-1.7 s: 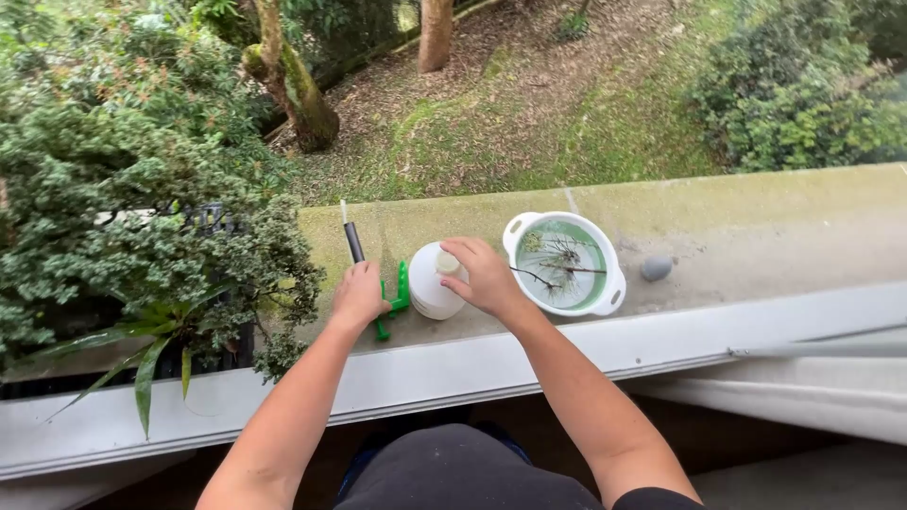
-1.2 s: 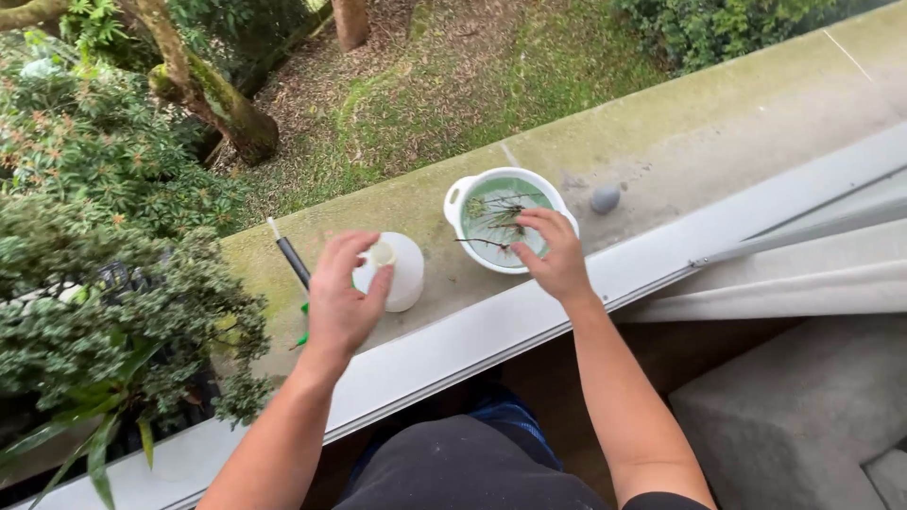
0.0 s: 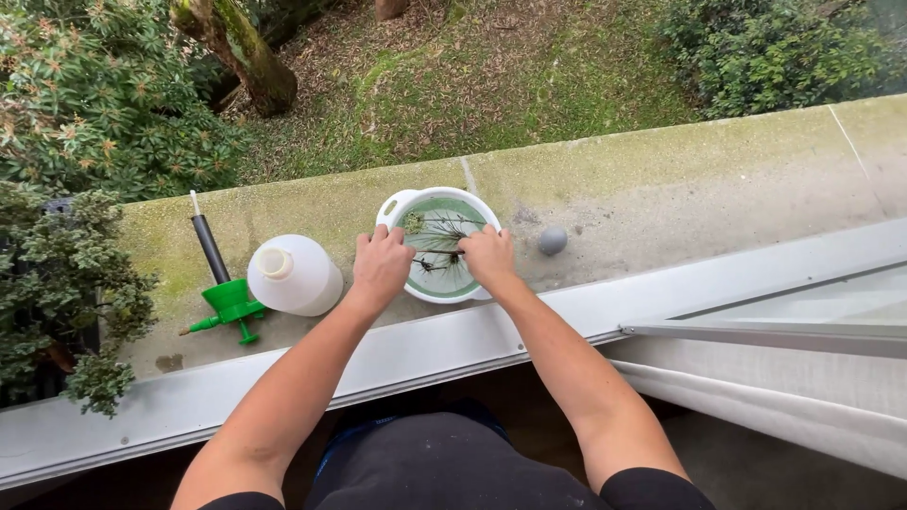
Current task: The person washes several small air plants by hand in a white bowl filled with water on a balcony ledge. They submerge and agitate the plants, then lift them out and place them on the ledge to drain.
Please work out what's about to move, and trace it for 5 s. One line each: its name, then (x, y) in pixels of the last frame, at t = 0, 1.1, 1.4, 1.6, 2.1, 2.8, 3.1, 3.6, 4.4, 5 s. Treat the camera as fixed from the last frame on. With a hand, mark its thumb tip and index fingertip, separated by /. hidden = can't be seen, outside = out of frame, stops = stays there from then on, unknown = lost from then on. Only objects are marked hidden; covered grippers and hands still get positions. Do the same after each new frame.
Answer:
small dark air plant on a thin twig: (427, 265) (449, 213) (499, 178) (524, 183) (512, 204) (509, 213) stops
green air plant on a dark stick: (451, 255) (508, 210) (532, 198) (526, 193) (533, 202) stops
pale tufted air plant on a twig: (417, 222) (417, 222) (417, 222) (417, 222) (417, 222) (417, 222) (417, 222) (417, 222) (435, 217) (436, 217)
left hand: (408, 252)/(406, 258) (438, 241)/(436, 232) (475, 207)/(475, 200) (494, 194)/(498, 191) (483, 209)/(489, 206) (489, 198)/(494, 205) (470, 182)/(475, 171) (414, 241)/(409, 224) (406, 242)/(399, 228) (434, 243)/(415, 207)
right hand: (464, 255)/(462, 251) (519, 220)/(517, 214) (541, 206)/(538, 204) (539, 197)/(536, 196) (542, 206)/(541, 206) (564, 193)/(562, 188) (530, 179)/(530, 172) (460, 229)/(458, 216) (466, 210)/(470, 205) (491, 235)/(486, 242)

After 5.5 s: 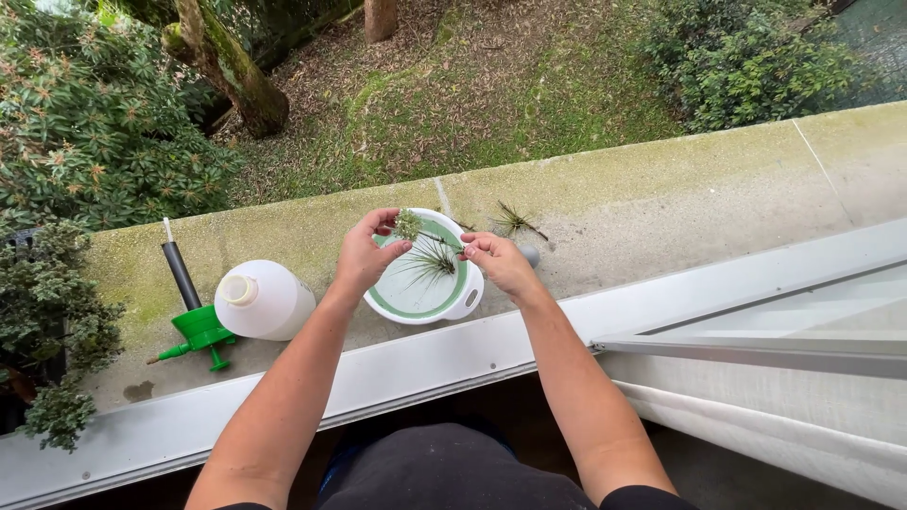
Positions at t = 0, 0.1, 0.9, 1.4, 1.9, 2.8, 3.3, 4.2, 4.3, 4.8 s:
pale tufted air plant on a twig: (410, 225) (411, 225) (474, 224) stops
left hand: (411, 246)/(397, 211) (411, 246)/(397, 212) (461, 230)/(466, 212) (462, 227)/(474, 222) (462, 226)/(473, 220) (411, 264)/(411, 251) (409, 271)/(410, 247) (395, 259)/(396, 251) stops
right hand: (464, 252)/(458, 260) (464, 254)/(459, 261) (494, 269)/(495, 265) (487, 271)/(490, 273) (489, 260)/(491, 257) (449, 274)/(437, 265) (460, 265)/(453, 262) (452, 259)/(449, 259) (450, 260)/(448, 261) (439, 263)/(451, 251)

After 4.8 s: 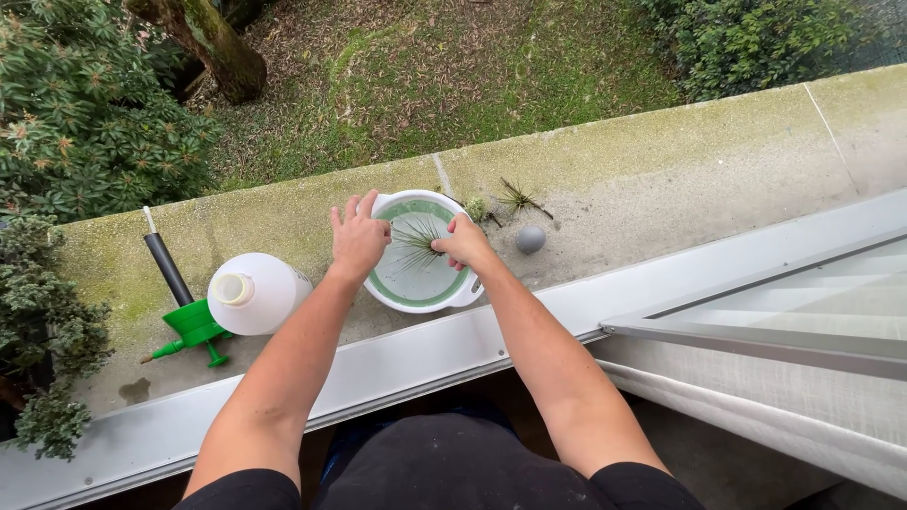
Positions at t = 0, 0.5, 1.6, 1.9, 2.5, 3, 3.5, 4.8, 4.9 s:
white and green bowl: (419, 251) (419, 251) (419, 251) (419, 251) (419, 251) (419, 251) (419, 251) (400, 239) (396, 234)
long-leaved spiky air plant: (422, 244) (427, 235) (415, 234) (432, 228) (506, 223) (503, 241) (496, 216) stops
left hand: (390, 243)/(389, 235) (370, 236)/(376, 219) (424, 254)/(424, 221) (435, 250)/(439, 222) (501, 208)/(508, 212) (503, 227)/(503, 228) (417, 196)/(405, 162) (331, 212)/(315, 211) (319, 208)/(305, 210)
right hand: (438, 246)/(449, 233) (441, 236)/(449, 217) (435, 228)/(432, 227) (453, 233)/(449, 234) (522, 246)/(526, 233) (504, 255)/(505, 247) (486, 266)/(492, 251) (471, 237)/(471, 227) (470, 228)/(469, 216)

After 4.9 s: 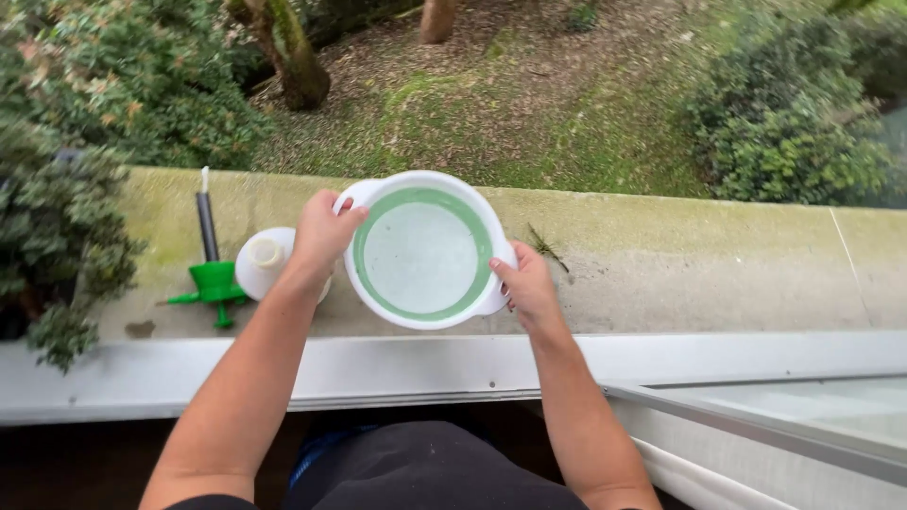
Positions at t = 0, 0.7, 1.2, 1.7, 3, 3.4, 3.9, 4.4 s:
white and green bowl: (424, 249) (314, 193) (290, 167) (278, 163) (265, 155) stops
left hand: (361, 209)/(347, 209) (234, 170)/(221, 157) (212, 156)/(199, 141) (205, 159)/(190, 143) (193, 153)/(179, 134) stops
right hand: (493, 261)/(495, 250) (395, 196)/(408, 169) (369, 166)/(380, 138) (353, 160)/(362, 130) (341, 156)/(349, 123) stops

